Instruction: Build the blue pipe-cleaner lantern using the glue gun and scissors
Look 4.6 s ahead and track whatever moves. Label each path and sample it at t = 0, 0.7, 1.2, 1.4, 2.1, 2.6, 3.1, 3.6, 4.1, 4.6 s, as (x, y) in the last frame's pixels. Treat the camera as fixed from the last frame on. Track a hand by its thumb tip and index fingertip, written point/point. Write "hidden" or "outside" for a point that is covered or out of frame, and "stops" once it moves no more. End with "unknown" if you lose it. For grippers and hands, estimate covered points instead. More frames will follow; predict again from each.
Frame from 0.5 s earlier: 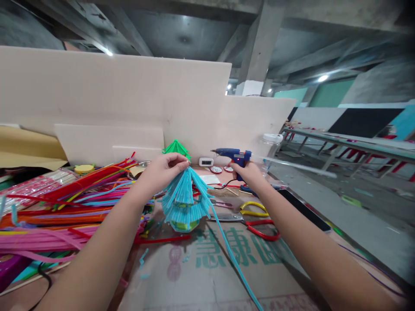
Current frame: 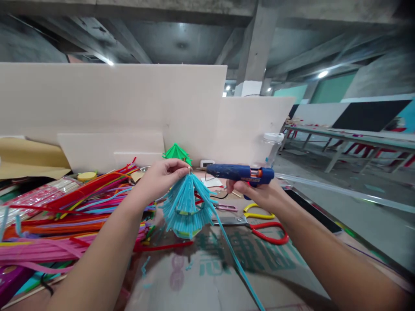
dark blue hot glue gun: (243, 175) (235, 180) (235, 179) (235, 180) (235, 180) stops
right hand: (230, 182)/(228, 187) (221, 191)/(220, 183) (220, 190)/(220, 184) (220, 191)/(223, 186) (221, 191)/(224, 188) (221, 190)/(220, 181) (221, 193)/(219, 182) (221, 195)/(223, 191) (221, 191)/(222, 187) (226, 197)/(217, 183)

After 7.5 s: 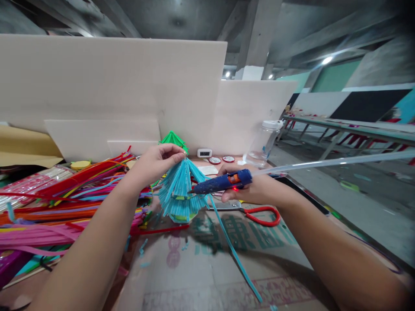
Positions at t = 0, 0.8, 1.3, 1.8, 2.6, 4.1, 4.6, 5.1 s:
dark blue hot glue gun: (225, 182) (227, 183) (227, 183) (226, 184) (227, 176) (228, 174) (230, 169) (230, 170)
right hand: (219, 201)/(219, 185) (224, 200)/(221, 186) (222, 199)/(219, 181) (220, 201)/(219, 183) (221, 191)/(219, 174) (221, 189)/(220, 171) (221, 183)/(221, 167) (223, 185)/(219, 166)

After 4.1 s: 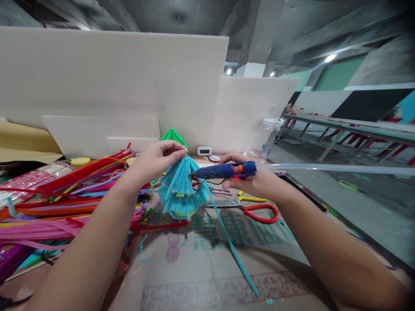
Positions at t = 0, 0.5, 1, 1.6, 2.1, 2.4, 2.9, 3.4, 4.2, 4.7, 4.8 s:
dark blue hot glue gun: (228, 171) (230, 165) (230, 164) (236, 158) hidden hidden hidden (230, 174) hidden (217, 152) (214, 158)
right hand: (221, 186)/(220, 168) (221, 180)/(221, 164) (222, 182)/(219, 163) (222, 177)/(221, 160) (222, 176)/(222, 161) (222, 180)/(222, 163) (222, 186)/(220, 168) (222, 196)/(218, 177) (237, 162)/(229, 159) (220, 162)/(224, 166) (218, 165)/(223, 168)

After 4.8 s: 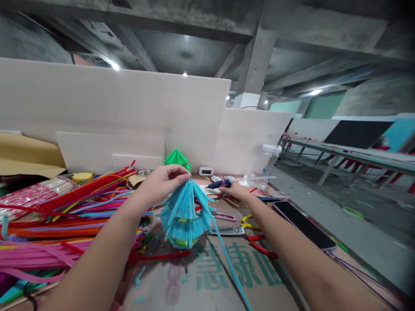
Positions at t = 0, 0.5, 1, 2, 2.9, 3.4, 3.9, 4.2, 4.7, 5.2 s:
right hand: (220, 187)/(225, 191) (235, 196)/(236, 188) (213, 235)/(215, 241) (196, 199)/(192, 208) (200, 202)/(198, 214) (201, 206)/(211, 223) (197, 207)/(205, 226) (197, 208)/(205, 227) (195, 206)/(200, 225) (194, 206)/(199, 225)

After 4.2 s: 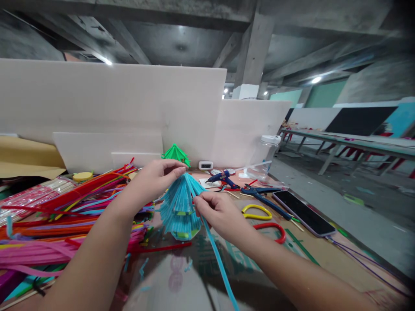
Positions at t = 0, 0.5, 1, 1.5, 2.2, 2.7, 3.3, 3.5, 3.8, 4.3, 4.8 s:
left hand: (188, 168)/(188, 169) (188, 168)/(188, 170) (188, 170)/(187, 172) (187, 171)/(186, 173) (187, 171)/(185, 173) (190, 177)/(184, 174) (190, 187)/(185, 173) (191, 187)/(186, 173) (189, 188)/(186, 173) (189, 187)/(186, 173) (188, 171)/(185, 174)
right hand: (195, 200)/(204, 217) (193, 198)/(199, 216) (192, 198)/(198, 216) (195, 213)/(195, 229) (188, 215)/(188, 231) (189, 214)/(189, 230) (189, 213)/(188, 229) stops

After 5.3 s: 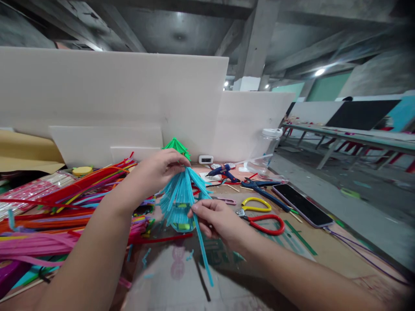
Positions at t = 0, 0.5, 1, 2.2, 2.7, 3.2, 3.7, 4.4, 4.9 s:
scissors with red and yellow handles: (243, 213) (243, 213) (243, 213) (243, 213) (243, 213) (267, 200) (249, 207) (231, 214) (225, 214)
left hand: (184, 166)/(189, 167) (183, 160)/(185, 154) (189, 163)/(185, 165) (166, 142)/(165, 158) (165, 150)/(171, 150) (181, 157)/(182, 156) (186, 159)/(187, 162) (193, 164)/(193, 164) (195, 164)/(194, 164)
right hand: (191, 203)/(189, 217) (191, 204)/(189, 217) (191, 205)/(189, 219) (227, 179)/(228, 191) (267, 223)/(243, 209) (266, 209)/(256, 196) (263, 226)/(240, 206) (244, 235)/(227, 214) (238, 234)/(222, 216)

